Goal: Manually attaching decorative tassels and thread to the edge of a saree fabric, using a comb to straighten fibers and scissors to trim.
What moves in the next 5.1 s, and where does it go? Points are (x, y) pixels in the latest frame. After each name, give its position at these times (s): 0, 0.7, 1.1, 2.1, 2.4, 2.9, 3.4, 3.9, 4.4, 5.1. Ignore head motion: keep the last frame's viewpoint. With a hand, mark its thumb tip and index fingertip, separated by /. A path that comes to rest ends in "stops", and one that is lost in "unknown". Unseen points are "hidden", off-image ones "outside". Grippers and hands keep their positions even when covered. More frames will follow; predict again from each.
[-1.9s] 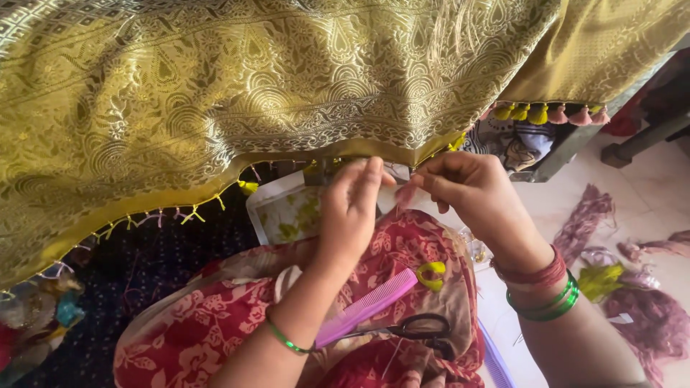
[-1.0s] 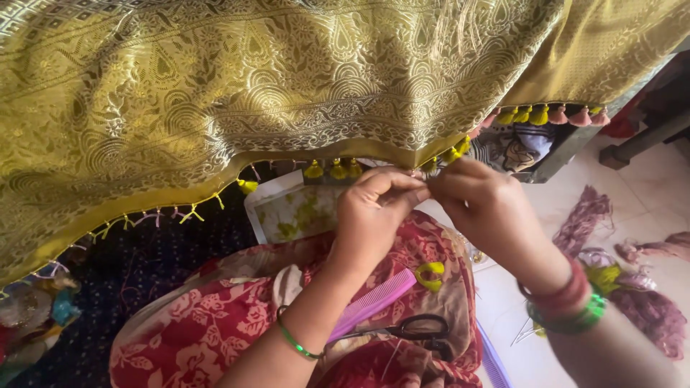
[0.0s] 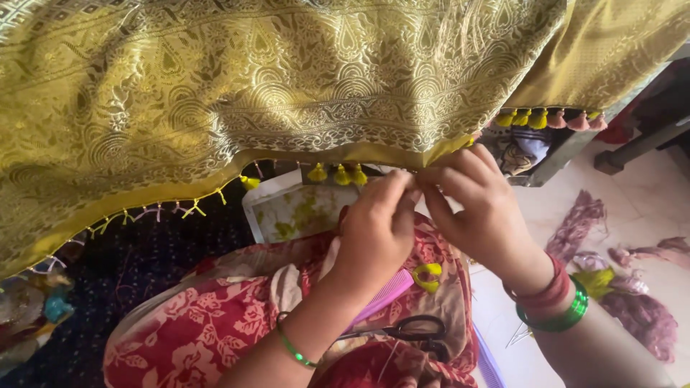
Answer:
bundle of pink silk thread: (414, 186) (424, 186) (425, 189) (415, 195) (414, 195) (427, 183) (418, 186) (428, 188) (424, 196) (417, 184)
gold brocade saree: (315, 86) (323, 84) (327, 88) (326, 87) (325, 86) (321, 88) (326, 87) (326, 82) (325, 83) (315, 117)
left hand: (409, 195)/(412, 178) (419, 204)/(419, 196) (433, 213)/(433, 199) (409, 177)/(404, 179) (408, 173)/(402, 178) (429, 195)/(430, 185) (414, 189)/(411, 186) (426, 189)/(424, 187) (412, 175)/(406, 180) (411, 199)/(412, 197)
right hand: (432, 190)/(422, 175) (443, 180)/(440, 174) (443, 198)/(442, 195) (443, 191)/(429, 183) (449, 194)/(434, 187) (450, 199)/(445, 189) (433, 191)/(426, 176) (449, 191)/(439, 177) (455, 184)/(461, 177) (432, 226)/(425, 221)

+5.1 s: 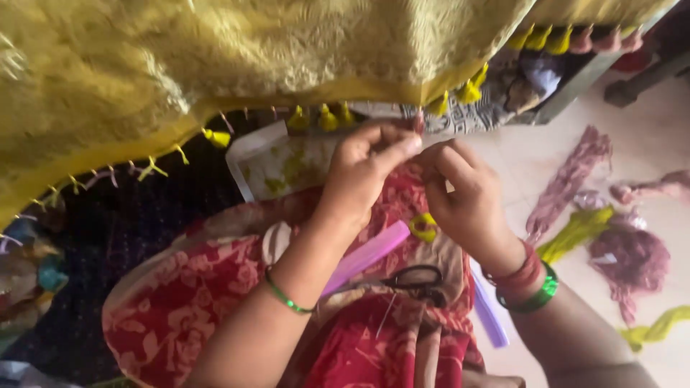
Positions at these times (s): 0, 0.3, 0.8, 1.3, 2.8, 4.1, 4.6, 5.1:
black-handled scissors: (392, 283) (379, 277) (472, 275) (483, 198) (506, 125) (421, 277) stops
bundle of pink silk thread: (417, 125) (400, 117) (409, 102) (404, 106) (401, 115) (322, 223) (380, 199) (458, 167)
gold brocade saree: (293, 45) (289, 49) (290, 32) (280, 15) (285, 14) (301, 37) stops
left hand: (410, 142)/(411, 140) (396, 138)/(393, 139) (399, 118)/(393, 119) (382, 121)/(380, 123) (396, 109)/(406, 113) (258, 206)/(273, 205) (297, 172)/(298, 166) (374, 210)/(357, 209)
right hand: (434, 172)/(426, 166) (418, 294)/(395, 275) (497, 305)/(488, 292) (513, 247)/(506, 239) (527, 181)/(548, 152) (378, 174)/(364, 166) (400, 133)/(396, 114) (573, 116)/(556, 105)

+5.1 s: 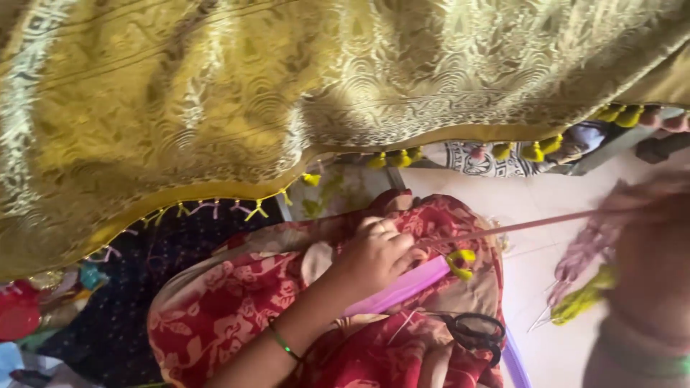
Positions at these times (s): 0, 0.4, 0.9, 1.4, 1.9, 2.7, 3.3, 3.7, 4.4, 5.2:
bundle of pink silk thread: (517, 226) (506, 223) (491, 218) (516, 219) (520, 212) (474, 197) (485, 191) (482, 187) (525, 213) (589, 252)
gold brocade saree: (367, 75) (367, 75) (377, 71) (375, 65) (377, 66) (377, 69) (378, 69) (379, 68) (369, 71) (364, 66)
left hand: (421, 253)/(403, 249) (460, 165)/(457, 145) (478, 162)/(479, 157) (453, 130)/(496, 151) (448, 153)/(459, 155) (461, 185)/(469, 184) (469, 193)/(476, 189) (472, 196)/(475, 196) (469, 201)/(470, 197) (459, 181)/(458, 186)
right hand: (647, 197)/(631, 183) (618, 221)/(613, 207) (489, 205)/(494, 200) (556, 202)/(559, 195) (545, 207)/(546, 199) (508, 186)/(493, 170) (510, 186)/(494, 172) (507, 185)/(496, 170) (512, 190)/(512, 194) (677, 302)/(677, 283)

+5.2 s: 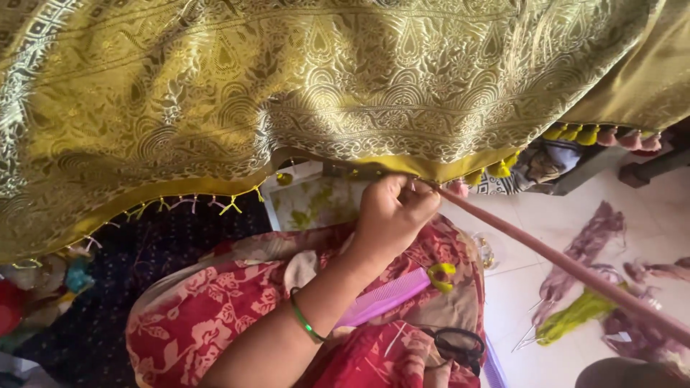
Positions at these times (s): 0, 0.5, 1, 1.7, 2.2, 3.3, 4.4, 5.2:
pink plastic comb: (384, 297) (384, 297) (384, 297) (384, 297) (364, 309) (513, 206) (404, 302) (404, 302)
bundle of pink silk thread: (555, 259) (567, 258) (479, 273) (438, 201) (425, 226) (406, 242) (421, 227) (458, 223)
gold brocade saree: (351, 86) (359, 81) (360, 92) (360, 84) (348, 125) (348, 90) (349, 94) (366, 93)
left hand: (438, 193)/(438, 198) (453, 174)/(456, 190) (444, 204)/(451, 190) (414, 206)/(415, 194) (440, 177)/(453, 186) (427, 176)/(430, 188) (422, 232)/(416, 225) (433, 204)/(438, 202)

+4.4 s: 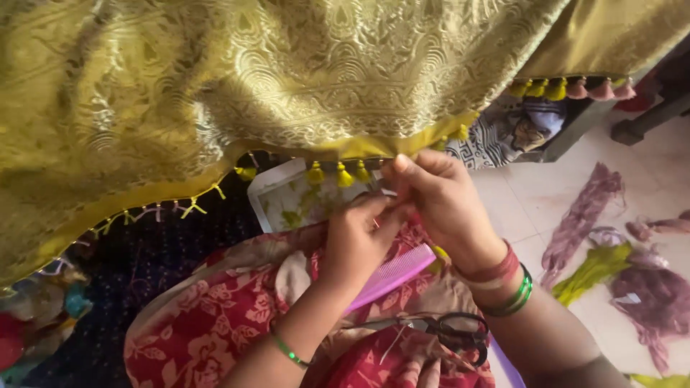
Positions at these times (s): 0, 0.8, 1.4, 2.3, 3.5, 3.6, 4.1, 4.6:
bundle of pink silk thread: (403, 196) (440, 189) (420, 187) (420, 176) (419, 169) stops
gold brocade saree: (315, 71) (333, 68) (328, 72) (333, 66) (325, 64) (325, 64) (327, 63) (316, 61)
left hand: (403, 200)/(398, 195) (413, 173)/(419, 171) (418, 176)/(431, 178) (419, 189)/(420, 183) (422, 160)/(430, 152) (422, 159)/(430, 152) (425, 158)/(433, 155) (408, 149)/(423, 149)
right hand: (410, 159)/(403, 175) (459, 210)/(441, 221) (416, 214)/(428, 192) (432, 152)/(421, 165) (476, 46)/(472, 45) (485, 60)/(478, 52) (473, 140)/(473, 134) (653, 236)/(621, 192)

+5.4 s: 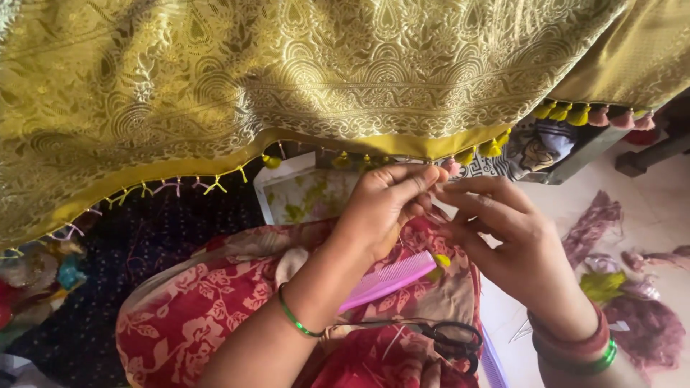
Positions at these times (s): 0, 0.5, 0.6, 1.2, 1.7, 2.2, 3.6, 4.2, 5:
bundle of pink silk thread: (434, 188) (433, 190) (435, 192) (433, 190) (422, 183) (423, 184) (414, 187) (409, 189) (396, 185)
left hand: (431, 172)/(445, 170) (428, 174)/(440, 176) (431, 178)/(444, 178) (428, 174)/(438, 177) (420, 169)/(430, 177) (426, 184)/(429, 187) (405, 190)/(408, 180) (406, 192)/(409, 181) (393, 189)/(396, 183)
right hand: (451, 230)/(438, 199) (543, 226)/(536, 223) (479, 223)/(468, 207) (471, 248)/(461, 209) (480, 237)/(468, 216) (441, 163)/(432, 154) (448, 190)/(452, 172) (459, 198)/(459, 172) (406, 162)/(383, 154)

